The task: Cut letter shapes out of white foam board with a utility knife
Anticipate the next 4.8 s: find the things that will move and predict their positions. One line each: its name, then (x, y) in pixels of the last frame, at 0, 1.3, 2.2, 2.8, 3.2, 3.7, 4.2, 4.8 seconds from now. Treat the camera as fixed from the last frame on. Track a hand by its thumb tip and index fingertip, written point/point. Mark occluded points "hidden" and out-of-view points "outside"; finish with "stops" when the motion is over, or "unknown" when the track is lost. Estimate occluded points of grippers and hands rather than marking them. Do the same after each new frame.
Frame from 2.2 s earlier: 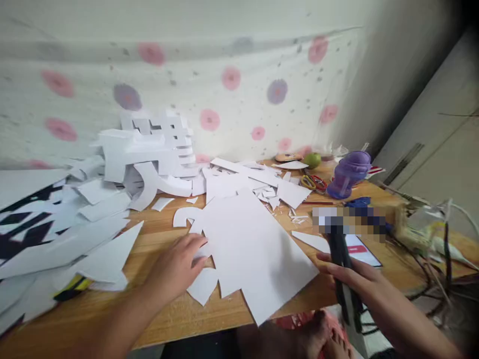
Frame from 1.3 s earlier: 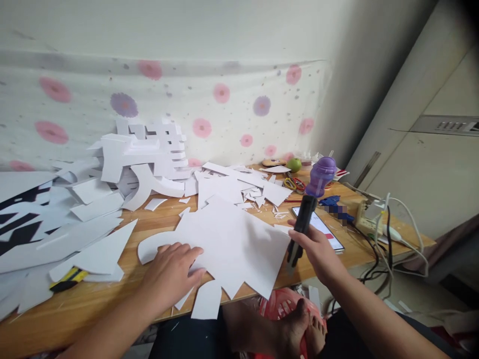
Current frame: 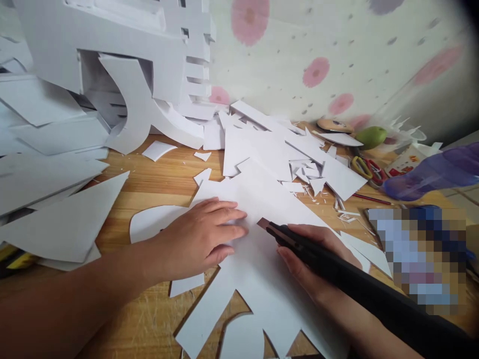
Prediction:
black utility knife: (344, 274) (314, 285) (327, 298) (338, 312) (351, 311) (336, 203) (329, 193) (301, 186)
right hand: (281, 245)/(287, 231) (275, 260)/(275, 244) (285, 268)/(281, 254) (294, 278)/(288, 264) (295, 276)/(291, 260) (296, 223)/(293, 207) (289, 201)/(283, 195) (267, 192)/(278, 206)

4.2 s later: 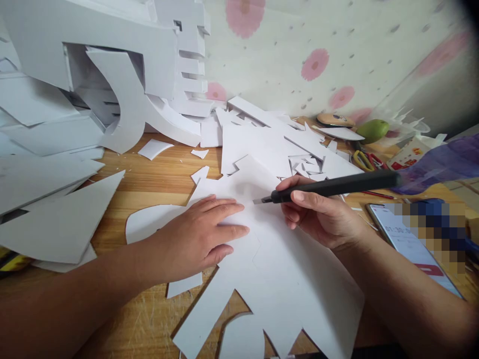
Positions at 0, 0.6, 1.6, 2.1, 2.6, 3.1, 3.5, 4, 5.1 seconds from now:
black utility knife: (329, 187) (300, 181) (300, 181) (299, 180) (298, 179) (301, 177) (301, 175) (305, 174) (307, 173)
right hand: (288, 196)/(282, 191) (265, 188)/(278, 202) (265, 188)/(278, 205) (261, 193)/(272, 207) (262, 190)/(274, 208) (266, 188)/(276, 200) (266, 189)/(276, 201) (271, 184)/(279, 198) (277, 182)/(284, 196)

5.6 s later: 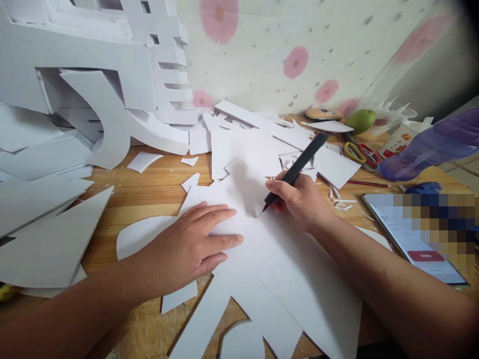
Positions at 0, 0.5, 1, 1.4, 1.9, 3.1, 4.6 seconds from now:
black utility knife: (294, 171) (295, 171) (374, 195) outside (426, 221) (344, 237) (355, 265)
large notched white foam board sheet: (252, 261) (252, 261) (252, 261) (266, 260) (259, 258) (254, 259) (254, 259)
left hand: (223, 248)/(241, 242) (224, 249)/(241, 241) (220, 248)/(241, 242) (237, 245)/(249, 232) (238, 242)/(250, 231) (241, 243)/(253, 226) (240, 242)/(253, 228)
right hand: (266, 183)/(273, 193) (265, 183)/(273, 192) (337, 207)/(333, 211) (418, 258)/(397, 223) (353, 221)/(351, 199) (283, 226)/(283, 213) (293, 242)/(292, 232)

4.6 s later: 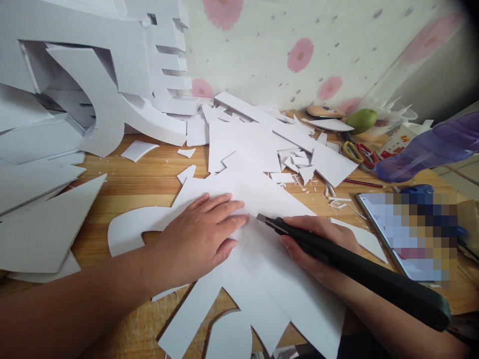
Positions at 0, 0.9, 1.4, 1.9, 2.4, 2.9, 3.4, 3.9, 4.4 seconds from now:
black utility knife: (344, 260) (335, 236) (336, 237) (334, 235) (336, 241) (342, 245) (350, 254) (357, 259) (365, 265)
right hand: (286, 237)/(286, 227) (277, 224)/(276, 209) (278, 224)/(277, 212) (277, 226)/(276, 212) (281, 227)/(277, 215) (285, 229)/(282, 218) (290, 234)/(286, 224) (295, 238)/(292, 227) (299, 245)/(297, 233)

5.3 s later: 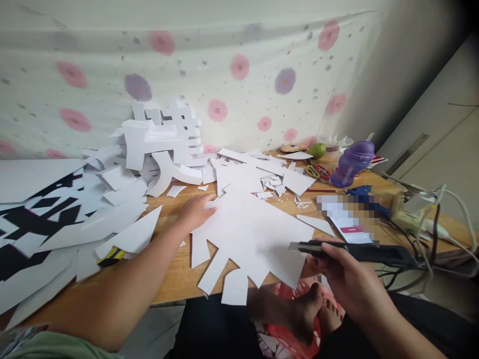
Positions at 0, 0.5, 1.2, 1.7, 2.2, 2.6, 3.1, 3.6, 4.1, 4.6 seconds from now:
black utility knife: (356, 253) (350, 203) (376, 210) (344, 201) (335, 205) (303, 214) (293, 210) (275, 191) stops
large notched white foam board sheet: (243, 237) (229, 243) (250, 232) (251, 236) (255, 241) (249, 239) stops
left hand: (216, 206)/(214, 196) (191, 247)/(189, 234) (210, 268)/(207, 244) (219, 242)/(215, 227) (245, 246)/(252, 233) (254, 250)/(258, 228) (254, 242)/(256, 229) (255, 243)/(256, 231) (252, 250)/(257, 233) (253, 248)/(257, 232)
right hand: (321, 244)/(322, 241) (325, 197)/(327, 195) (350, 201)/(351, 195) (320, 192)/(323, 196) (302, 197)/(307, 197) (273, 211)/(277, 205) (269, 216)/(267, 207) (260, 204)/(260, 201) (258, 206)/(257, 202) (258, 208)/(257, 205)

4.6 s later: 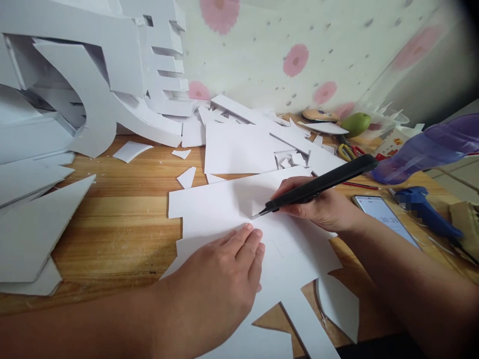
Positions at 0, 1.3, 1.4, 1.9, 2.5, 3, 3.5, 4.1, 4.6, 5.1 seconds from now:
black utility knife: (316, 185) (322, 186) (324, 185) (329, 185) (418, 219) (362, 265) (352, 271) (353, 280) (365, 295) (373, 314)
left hand: (257, 279)/(264, 247) (262, 277)/(264, 246) (261, 278)/(263, 246) (262, 277)/(264, 247) (262, 278)/(264, 246) (262, 282)/(268, 248) (252, 280)/(267, 250) (269, 310)/(273, 254) (265, 307)/(272, 253) (264, 306)/(270, 254)
right hand: (277, 210)/(273, 202) (289, 207)/(285, 201) (290, 206)/(286, 200) (294, 206)/(290, 200) (344, 206)/(348, 190) (298, 240)/(305, 222) (292, 244)/(294, 225) (294, 247)/(294, 230) (300, 257)/(301, 240) (304, 267)/(306, 252)

